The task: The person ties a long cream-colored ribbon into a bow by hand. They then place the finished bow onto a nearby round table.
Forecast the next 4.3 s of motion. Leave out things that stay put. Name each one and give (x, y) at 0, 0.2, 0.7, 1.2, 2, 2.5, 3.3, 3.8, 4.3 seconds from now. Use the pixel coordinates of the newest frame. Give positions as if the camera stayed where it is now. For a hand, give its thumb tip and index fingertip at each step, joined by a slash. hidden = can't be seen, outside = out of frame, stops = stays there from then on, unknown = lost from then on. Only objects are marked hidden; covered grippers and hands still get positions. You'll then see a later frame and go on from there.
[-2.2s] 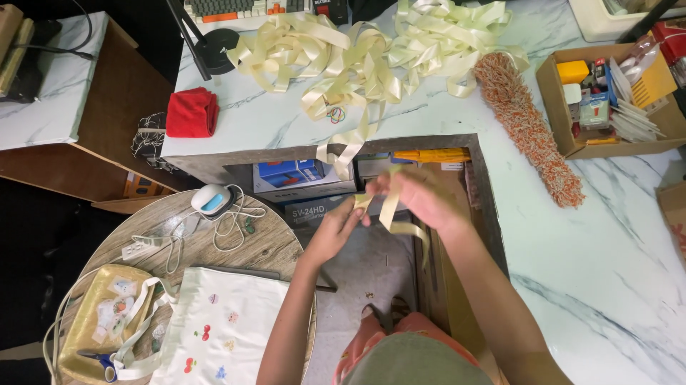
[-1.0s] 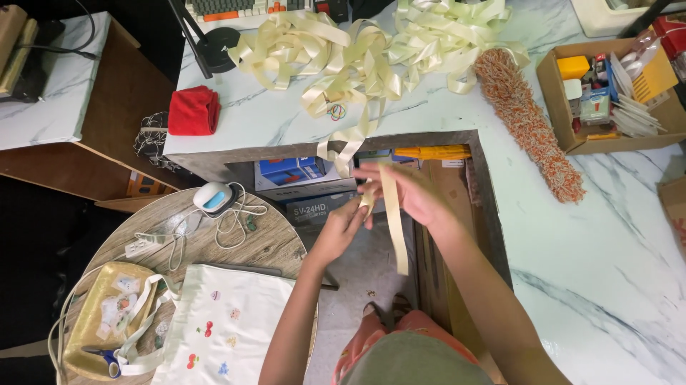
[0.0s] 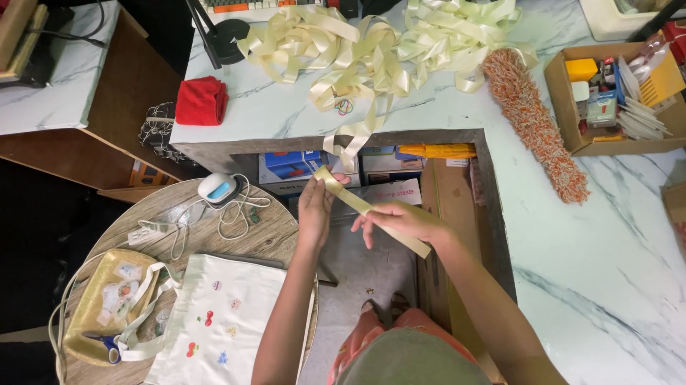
cream satin ribbon wound into a coil: (345, 195) (343, 192) (364, 197) (343, 192) (346, 200) (357, 201) (336, 188) (368, 185) (350, 193)
left hand: (317, 179)/(329, 166) (320, 181)/(333, 167) (359, 200)/(372, 206) (320, 180)/(341, 173) (330, 185)/(337, 167) (343, 194)/(355, 203) (321, 182)/(330, 166) (366, 202)/(369, 197) (346, 191)/(360, 195)
right hand: (368, 214)/(364, 236) (367, 224)/(356, 241) (387, 174)/(360, 177) (368, 224)/(366, 230) (371, 227)/(375, 232) (415, 166)/(413, 165) (374, 235)/(376, 242) (378, 176)/(365, 186) (362, 199)/(351, 188)

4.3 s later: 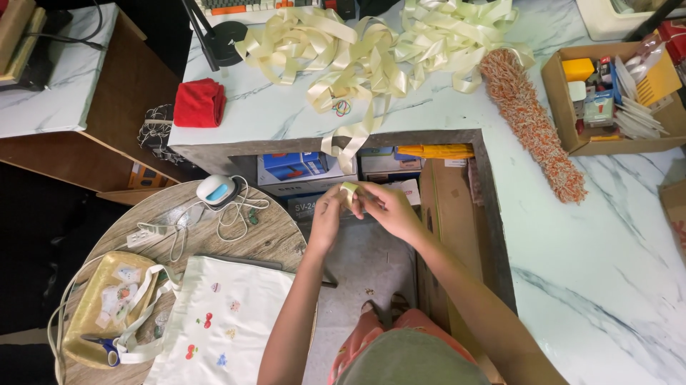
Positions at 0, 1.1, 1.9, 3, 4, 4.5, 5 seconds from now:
cream satin ribbon wound into a coil: (348, 192) (350, 197) (343, 198) (298, 214) (262, 240) (249, 245) (248, 252)
left hand: (345, 190)/(359, 195) (355, 205)/(350, 188) (330, 200)/(343, 188) (307, 212)/(300, 205) (251, 239)/(253, 233) (233, 252)/(234, 237) (255, 256)/(250, 257)
right hand: (360, 199)/(349, 188) (365, 201)/(362, 184) (349, 212)/(349, 190) (312, 227)/(309, 205) (270, 236)/(269, 240) (259, 242)/(254, 244) (255, 251)/(254, 252)

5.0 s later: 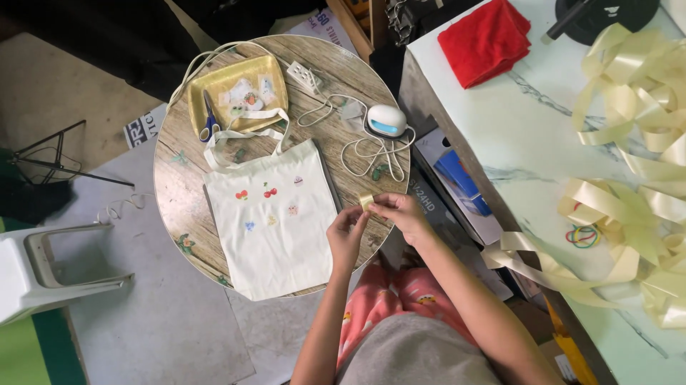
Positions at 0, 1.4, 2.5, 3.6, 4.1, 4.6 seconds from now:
cream satin ribbon wound into a coil: (367, 201) (376, 212) (404, 201) (409, 172) (424, 159) (429, 158)
left hand: (367, 214)/(364, 208) (374, 216)/(375, 215) (404, 205)/(402, 206) (408, 182)/(408, 179) (420, 170)/(417, 164) (420, 169)/(422, 163)
right hand: (372, 207)/(370, 203) (411, 205)/(411, 201) (429, 224)/(427, 221) (420, 220)/(437, 211) (449, 216)/(440, 211) (450, 226)/(443, 218)

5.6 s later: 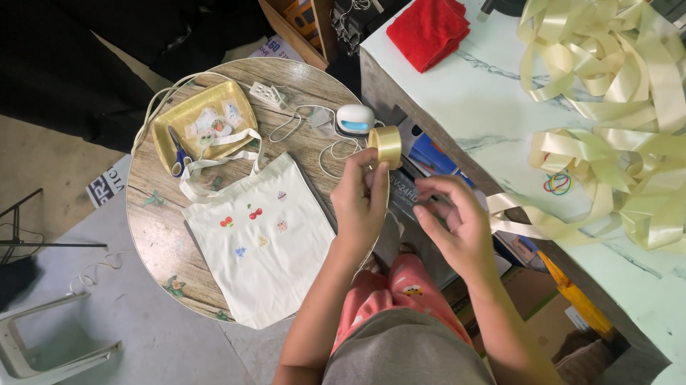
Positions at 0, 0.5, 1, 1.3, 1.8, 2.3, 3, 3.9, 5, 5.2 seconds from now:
cream satin ribbon wound into a coil: (385, 147) (395, 150) (400, 152) (405, 154) (400, 151) (405, 154) (417, 171) (392, 146) stops
left hand: (382, 166)/(374, 157) (394, 174)/(385, 159) (399, 178)/(391, 161) (403, 181)/(397, 163) (399, 172)/(391, 158) (402, 176)/(395, 160) (410, 195)/(406, 182) (383, 162)/(381, 150) (393, 166)/(386, 152) (393, 165)/(383, 150)
right hand: (417, 209)/(421, 182) (396, 221)/(394, 206) (394, 221)/(393, 210) (394, 230)/(394, 214) (395, 223)/(392, 210) (397, 223)/(391, 219) (397, 209)/(395, 208) (401, 216)/(397, 206) (392, 224)/(389, 213) (392, 216)/(387, 205)

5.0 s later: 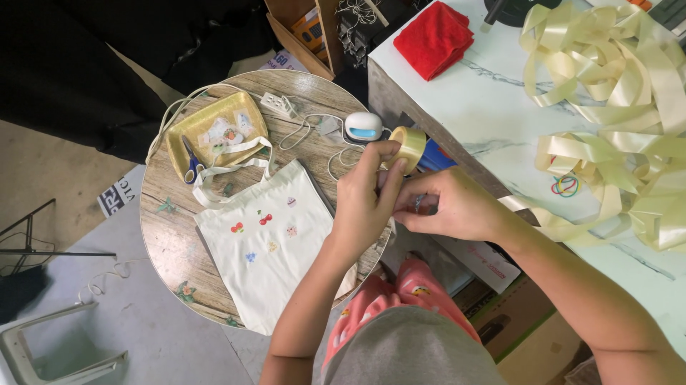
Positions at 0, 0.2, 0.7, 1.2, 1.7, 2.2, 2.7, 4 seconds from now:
cream satin ribbon wound into a coil: (406, 148) (403, 147) (398, 144) (399, 145) (399, 145) (404, 149) (412, 153) (372, 146)
left hand: (403, 165)/(396, 151) (403, 164)/(394, 150) (398, 159)/(388, 145) (399, 160)/(390, 146) (399, 159)/(390, 146) (405, 164)/(396, 151) (408, 176)/(398, 159) (367, 167)/(363, 156)

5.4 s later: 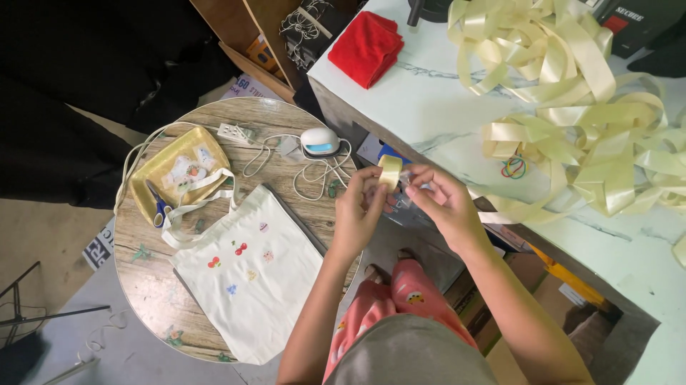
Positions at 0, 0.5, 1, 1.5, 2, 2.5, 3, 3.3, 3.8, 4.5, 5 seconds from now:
cream satin ribbon wound into a coil: (389, 173) (413, 156) (419, 132) (439, 144) (424, 123) (420, 124) (423, 123) (420, 122) (420, 121) (408, 117) (407, 119)
left hand: (384, 185)/(381, 170) (410, 177)/(402, 169) (416, 153)/(405, 138) (427, 154)/(420, 142) (421, 141)/(403, 134) (426, 141)/(405, 135) (427, 142)/(408, 135) (425, 146)/(409, 135) (423, 151)/(406, 134) (403, 130)/(384, 133) (407, 138)/(387, 143)
right hand: (411, 192)/(414, 189) (422, 163)/(437, 157) (428, 142)/(448, 131) (444, 159)/(451, 129) (445, 136)/(447, 133) (430, 142)/(436, 138) (433, 145)/(439, 140) (430, 145)/(437, 139) (426, 143)/(442, 136) (431, 142)/(428, 120) (429, 139)/(431, 142)

